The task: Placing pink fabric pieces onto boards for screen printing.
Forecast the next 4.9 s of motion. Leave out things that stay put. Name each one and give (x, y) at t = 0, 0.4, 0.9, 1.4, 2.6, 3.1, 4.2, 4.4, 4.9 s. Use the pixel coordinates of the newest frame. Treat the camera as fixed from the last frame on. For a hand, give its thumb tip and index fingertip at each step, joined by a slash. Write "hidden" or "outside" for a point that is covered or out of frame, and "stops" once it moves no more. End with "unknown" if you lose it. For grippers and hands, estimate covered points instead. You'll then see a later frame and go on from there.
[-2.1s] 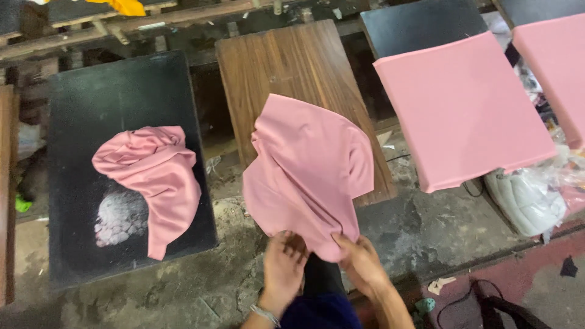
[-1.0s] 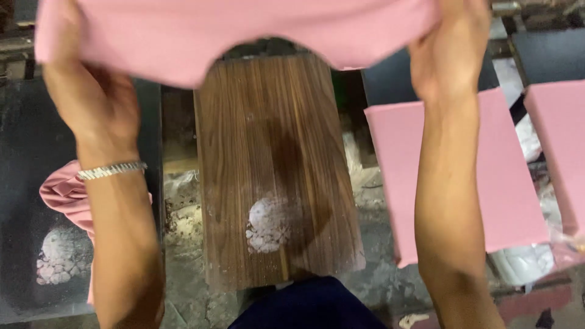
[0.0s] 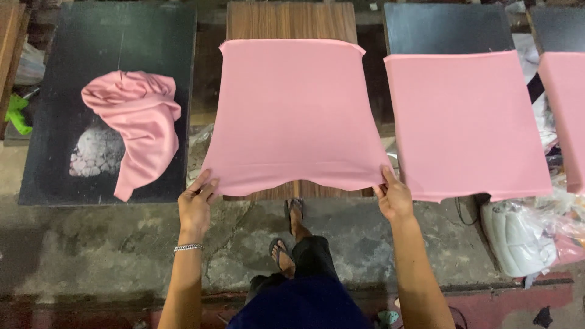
pink fabric piece: (292, 119) (295, 139) (294, 135) (296, 139) (300, 130) stops
pink fabric piece: (139, 121) (139, 121) (139, 121) (139, 121) (139, 121) (111, 78) (68, 131) outside outside
left hand: (215, 183)/(209, 170) (219, 206)/(213, 193) (224, 123)/(220, 126) (217, 64)/(217, 66) (143, 145)/(149, 139) (27, 77)/(31, 84) (18, 108)/(39, 101) outside outside
right hand: (384, 166)/(379, 167) (386, 188)/(384, 193) (363, 119)/(364, 133) (361, 61)/(361, 63) (247, 174)/(274, 164) (169, 28)/(173, 26) (64, 189)/(68, 193) (99, 99)/(115, 100) outside

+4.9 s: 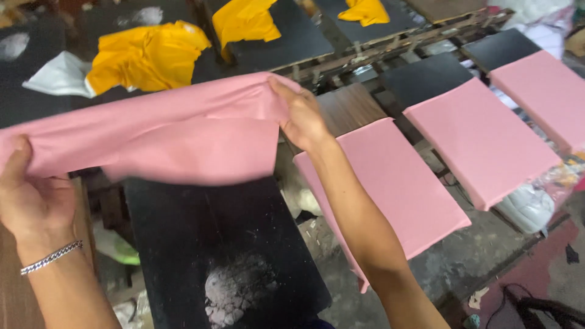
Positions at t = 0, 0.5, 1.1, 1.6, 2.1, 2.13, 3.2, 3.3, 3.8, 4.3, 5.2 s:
pink fabric piece: (169, 133) (196, 184) (221, 257) (236, 276) (233, 264) (232, 265) (232, 258) (230, 266) stops
left hand: (34, 144)/(27, 138) (132, 270)/(112, 262) outside outside (147, 321)/(141, 317) (144, 301)/(138, 300) (127, 218)/(123, 217) (151, 223)/(144, 218) outside/(232, 328) outside outside
right hand: (271, 84)/(264, 85) (281, 197)/(281, 195) (328, 270)/(329, 263) (341, 295)/(345, 295) (303, 233)/(314, 235) (295, 222)/(306, 226) (269, 158)/(279, 154) (253, 178)/(269, 163) (245, 317)/(259, 299) outside outside

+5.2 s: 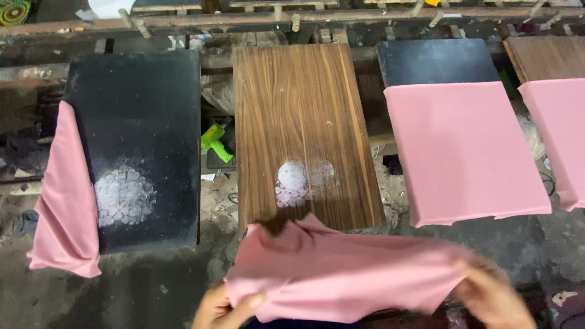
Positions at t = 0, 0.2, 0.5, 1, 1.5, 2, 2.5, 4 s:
pink fabric piece: (343, 272) (353, 222) (321, 106) (291, 50) (296, 114) (303, 159) (306, 169) (308, 164)
left hand: (264, 298)/(269, 288) (230, 213)/(239, 214) (230, 28)/(232, 29) (228, 73)/(215, 63) (234, 170)/(226, 163) (237, 236)/(227, 224) (243, 250)/(232, 238) (319, 189)/(317, 167)
right hand: (459, 266)/(442, 253) (493, 162)/(483, 156) (428, 15)/(427, 18) (392, 62)/(398, 59) (377, 159)/(387, 165) (399, 212)/(411, 221) (396, 226)/(408, 234) (321, 156)/(347, 139)

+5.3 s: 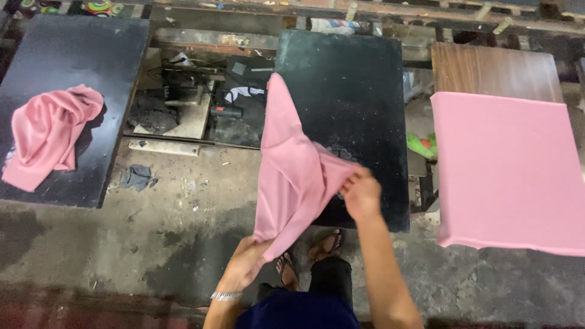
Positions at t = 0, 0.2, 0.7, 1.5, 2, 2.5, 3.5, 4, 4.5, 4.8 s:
pink fabric piece: (294, 174) (303, 184) (362, 150) (342, 43) (335, 115) (333, 154) (332, 172) (333, 171) (336, 153) (336, 153)
left hand: (274, 240)/(279, 233) (246, 241)/(249, 232) (260, 98)/(256, 101) (270, 59)/(249, 53) (265, 165)/(254, 149) (260, 220)/(246, 201) (274, 99)/(267, 97) (267, 88)/(264, 92) (328, 144)/(325, 122) (293, 228)/(297, 204)
right hand: (352, 171)/(354, 172) (414, 175)/(406, 183) (527, 79)/(533, 85) (436, 90)/(436, 86) (417, 178)/(415, 180) (426, 231)/(423, 231) (395, 106)/(400, 108) (406, 98)/(407, 102) (349, 132)/(376, 117) (334, 196)/(334, 186)

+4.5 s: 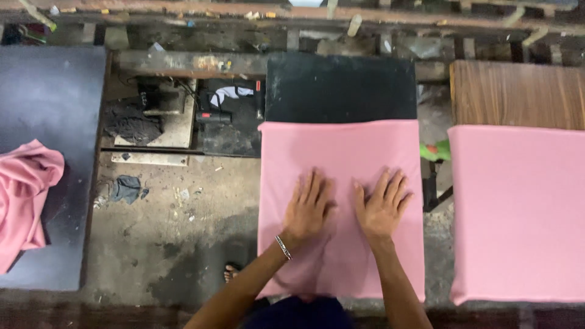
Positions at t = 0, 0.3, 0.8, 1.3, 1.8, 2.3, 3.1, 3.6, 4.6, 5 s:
pink fabric piece: (26, 196) (26, 196) (26, 196) (29, 206) outside outside outside outside outside outside
left hand: (333, 206)/(330, 182) (300, 315)/(302, 284) (24, 306)/(35, 300) outside outside outside outside outside outside outside
right hand: (357, 188)/(388, 171) (343, 271)/(345, 277) (146, 287)/(163, 276) outside outside outside (12, 137)/(19, 118) (78, 191)/(91, 184) (49, 318)/(63, 307) (50, 316)/(65, 304)

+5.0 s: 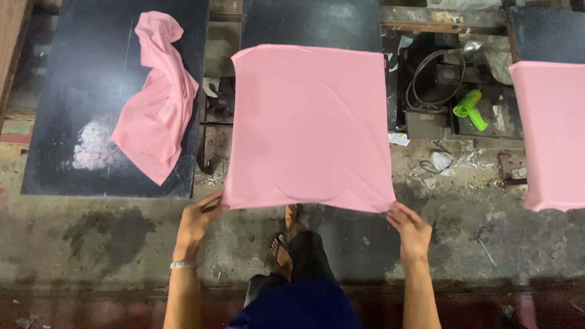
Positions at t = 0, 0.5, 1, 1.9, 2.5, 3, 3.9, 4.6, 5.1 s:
pink fabric piece: (160, 102) (160, 102) (160, 102) (160, 102) (156, 99) (172, 105) outside (108, 52) (93, 106)
left hand: (229, 209)/(220, 192) (237, 57)/(235, 67) (232, 47)/(228, 57) (278, 201)/(280, 175) (133, 120)/(140, 104) (114, 54)/(117, 34) outside (2, 106)/outside outside
right hand: (394, 209)/(394, 202) (382, 70)/(377, 81) (383, 49)/(383, 53) (314, 177)/(344, 165) (172, 150)/(189, 145) (217, 104)/(213, 85) outside (195, 122)/(205, 116) (182, 180)/(193, 172)

